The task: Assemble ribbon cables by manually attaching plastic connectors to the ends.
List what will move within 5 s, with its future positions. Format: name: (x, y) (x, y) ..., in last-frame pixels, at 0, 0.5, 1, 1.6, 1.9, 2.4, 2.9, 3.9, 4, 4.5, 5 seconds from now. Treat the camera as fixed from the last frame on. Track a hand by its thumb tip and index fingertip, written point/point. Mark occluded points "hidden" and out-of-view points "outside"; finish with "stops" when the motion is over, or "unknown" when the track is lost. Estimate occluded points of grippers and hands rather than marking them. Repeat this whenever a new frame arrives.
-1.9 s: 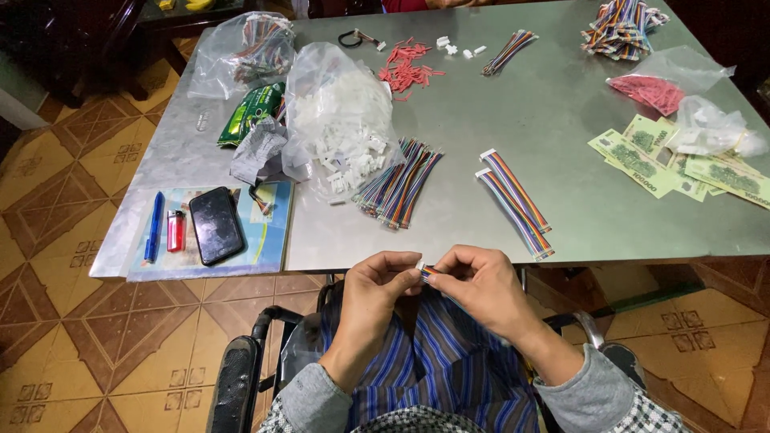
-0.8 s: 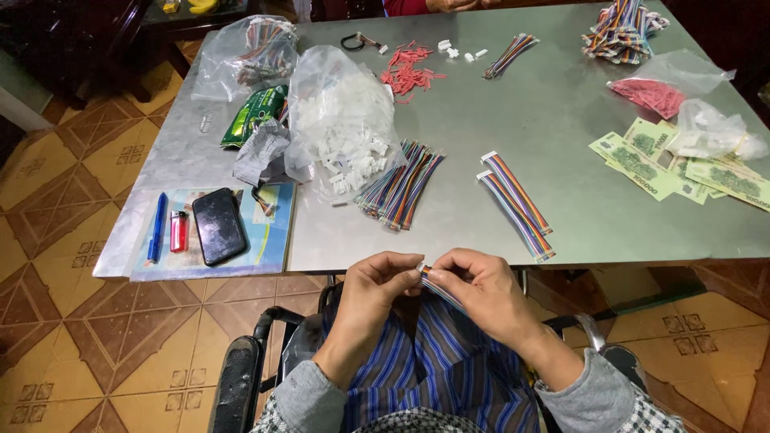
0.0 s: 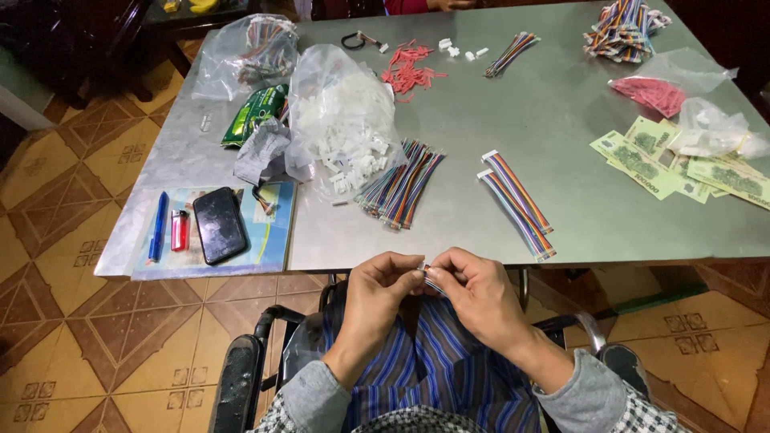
rainbow ribbon cable: (436, 284) (422, 278) (421, 279) (430, 278) (434, 282) (431, 280) (431, 281) (439, 293) (432, 285) (430, 281) (444, 311)
left hand: (425, 275)/(425, 260) (411, 269)/(413, 259) (410, 271)/(411, 263) (414, 276)/(410, 263) (418, 279)/(413, 261) (420, 280)/(417, 266) (424, 286)/(419, 269) (421, 285)/(417, 268) (420, 285)/(417, 268) (420, 282)/(417, 265) (411, 281)/(407, 264)
right hand: (433, 272)/(426, 275) (427, 278)/(424, 264) (427, 274)/(423, 273) (435, 281)/(436, 283) (432, 282)/(430, 279) (438, 283)/(436, 257) (439, 282)/(438, 251) (431, 283)/(439, 238) (430, 282)/(437, 239) (430, 280)/(442, 234) (419, 286)/(425, 241)

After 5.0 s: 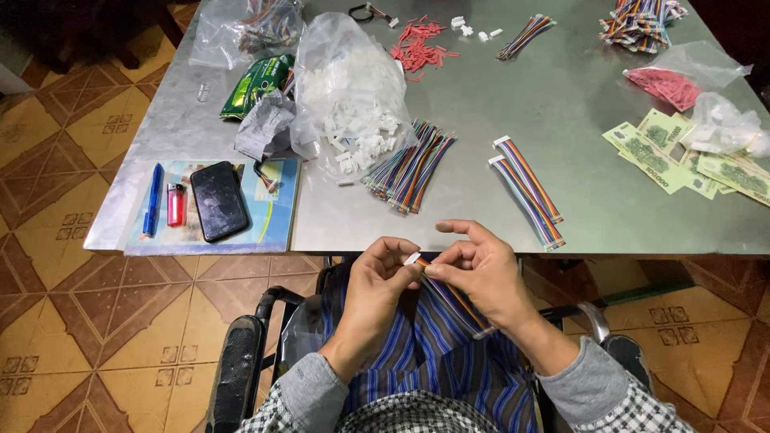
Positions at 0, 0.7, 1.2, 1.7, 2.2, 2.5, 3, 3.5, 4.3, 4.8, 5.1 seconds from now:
rainbow ribbon cable: (455, 297) (447, 300) (450, 293) (449, 293) (450, 294) (436, 281) (465, 302) (511, 199) (545, 178) (540, 187) (540, 187)
rainbow ribbon cable: hidden hidden hidden hidden hidden hidden hidden hidden (437, 166) (463, 198) (464, 201)
left hand: (422, 265)/(418, 249) (417, 264)/(415, 246) (415, 266)/(416, 248) (416, 267)/(417, 251) (416, 258)/(422, 254) (408, 246)/(413, 253) (423, 247)/(426, 257) (426, 201)/(397, 189) (432, 210)/(418, 186) (453, 253)/(432, 221) (453, 256)/(429, 221)
right hand: (430, 271)/(438, 225) (421, 272)/(426, 223) (425, 269)/(436, 215) (424, 267)/(435, 219) (423, 267)/(428, 228) (414, 267)/(415, 266) (431, 270)/(444, 278) (506, 209)/(511, 220) (529, 188)/(547, 180) (451, 250)/(452, 253) (451, 253)/(453, 258)

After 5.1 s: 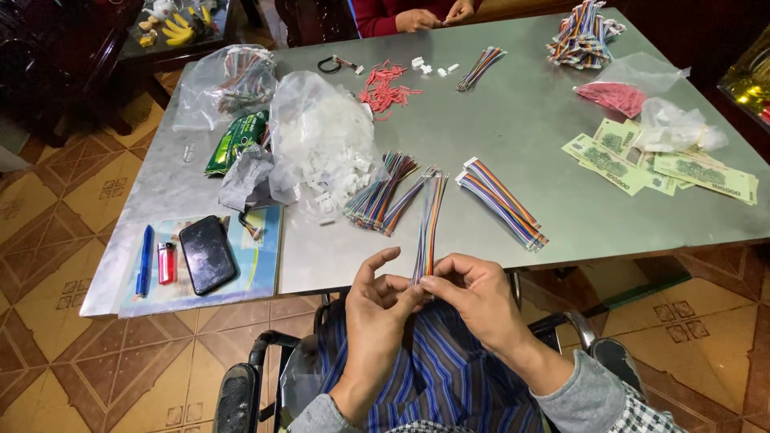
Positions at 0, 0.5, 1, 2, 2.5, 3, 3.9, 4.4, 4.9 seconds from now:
rainbow ribbon cable: (428, 231) (446, 245) (442, 270) (436, 330) (432, 293) (468, 283) (452, 284) (431, 267) (427, 270)
white plastic connector: hidden hidden hidden hidden hidden (309, 228) (403, 259) stops
left hand: (423, 284)/(399, 253) (431, 298)/(411, 257) (431, 320)/(410, 271) (415, 286)/(414, 290) (407, 272)/(401, 289) (325, 231)/(316, 219) (404, 264)/(402, 249) (396, 261)/(402, 247) (399, 262)/(405, 255)
right hand: (422, 281)/(425, 286) (420, 288)/(430, 295) (423, 279)/(432, 283) (411, 303)/(430, 313) (410, 290)/(411, 299) (429, 260)/(432, 261) (418, 260)/(419, 261) (419, 275)/(416, 277) (417, 280)/(414, 284)

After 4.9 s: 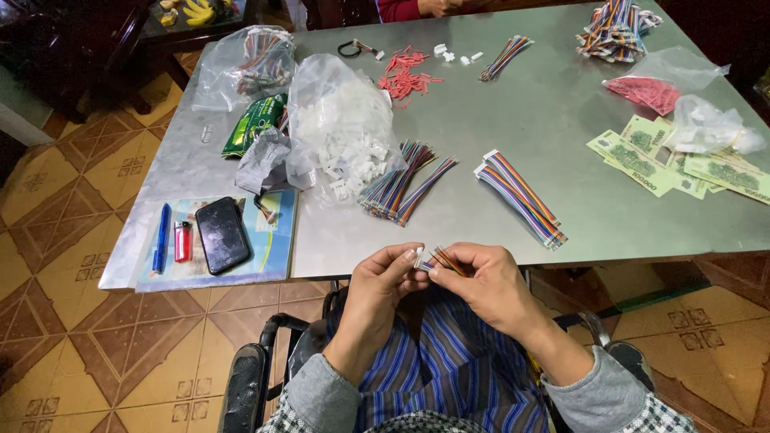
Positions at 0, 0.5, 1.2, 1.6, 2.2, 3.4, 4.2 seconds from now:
rainbow ribbon cable: (443, 263) (446, 263) (440, 267) (439, 267) (436, 260) (460, 278) (441, 251)
white plastic connector: (419, 256) (423, 260) (427, 262) (427, 262) (427, 255) (450, 233) (438, 196)
left hand: (414, 254)/(421, 247) (419, 260)/(422, 250) (421, 270)/(424, 252) (420, 268)/(423, 251) (424, 257)/(432, 262) (444, 283)/(447, 268) (447, 305)/(433, 315)
right hand: (433, 273)/(429, 277) (435, 272)/(441, 286) (432, 271)/(437, 282) (436, 274)/(430, 280) (431, 266)/(424, 274) (450, 249)/(449, 252) (438, 274)/(441, 278)

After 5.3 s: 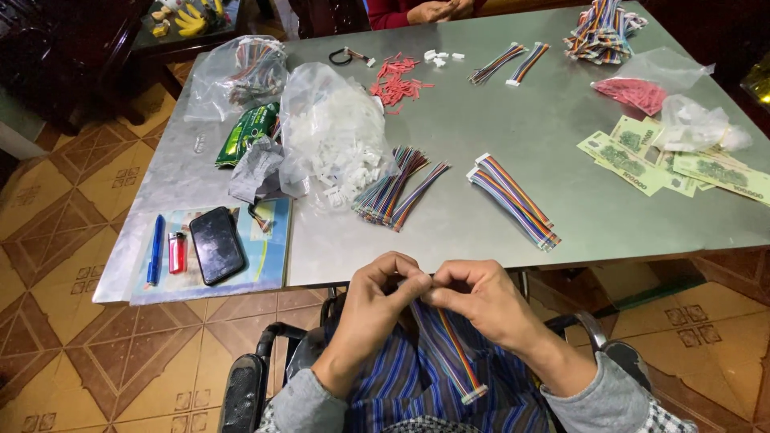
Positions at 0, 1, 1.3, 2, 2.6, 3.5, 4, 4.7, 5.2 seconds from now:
rainbow ribbon cable: (448, 340) (459, 329) (461, 329) (463, 329) (473, 331) (468, 320) (465, 318) (469, 322) (447, 299)
white plastic connector: (474, 395) (496, 386) (500, 384) (499, 384) (516, 385) (512, 365) stops
left hand: (426, 276)/(420, 286) (408, 274)/(410, 262) (409, 273)/(409, 262) (414, 278)/(417, 268) stops
right hand: (425, 295)/(439, 303) (428, 280)/(425, 286) (429, 279)/(427, 286) (433, 274)/(433, 283) (436, 273)/(437, 284) (437, 277)/(439, 287) (434, 276)/(434, 287) (436, 277)/(437, 287) (429, 274)/(427, 285)

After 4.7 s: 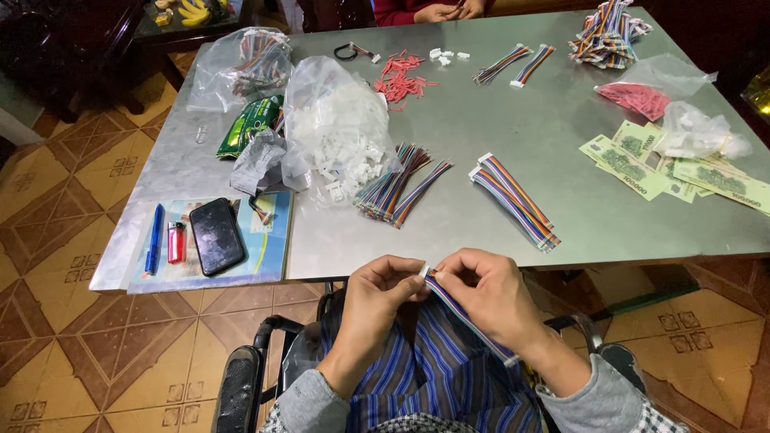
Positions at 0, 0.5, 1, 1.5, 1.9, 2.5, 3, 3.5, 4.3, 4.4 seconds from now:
rainbow ribbon cable: (469, 319) (448, 295) (467, 311) (444, 293) (436, 293) (452, 321) (463, 283) (479, 260) (505, 204) (509, 200)
rainbow ribbon cable: (420, 191) (420, 191) (420, 191) (420, 191) (420, 191) (420, 191) (420, 191) (427, 181) (450, 189) (443, 188)
white plastic connector: (513, 361) (511, 357) (509, 353) (500, 356) (493, 357) (483, 360) (506, 327) (513, 312) hidden hidden
white plastic connector: (423, 271) (422, 265) (421, 266) (420, 265) (421, 271) (421, 253) (421, 240) (449, 214) (483, 184) (491, 181)
left hand: (423, 277)/(422, 268) (421, 275)/(421, 266) (420, 273)/(420, 263) (414, 264)/(425, 261) (420, 272)/(423, 280) (411, 267)/(410, 279) (407, 240)/(401, 252) (407, 216)/(398, 197) (415, 212)/(414, 196) (420, 224)/(414, 201)
right hand: (438, 273)/(438, 283) (432, 270)/(429, 280) (432, 273)/(432, 278) (430, 275)/(430, 282) (426, 277)/(427, 290) (419, 285)/(415, 277) (455, 276)/(453, 282) (471, 256)/(473, 263) (503, 219)/(506, 194) (502, 212)/(508, 186)

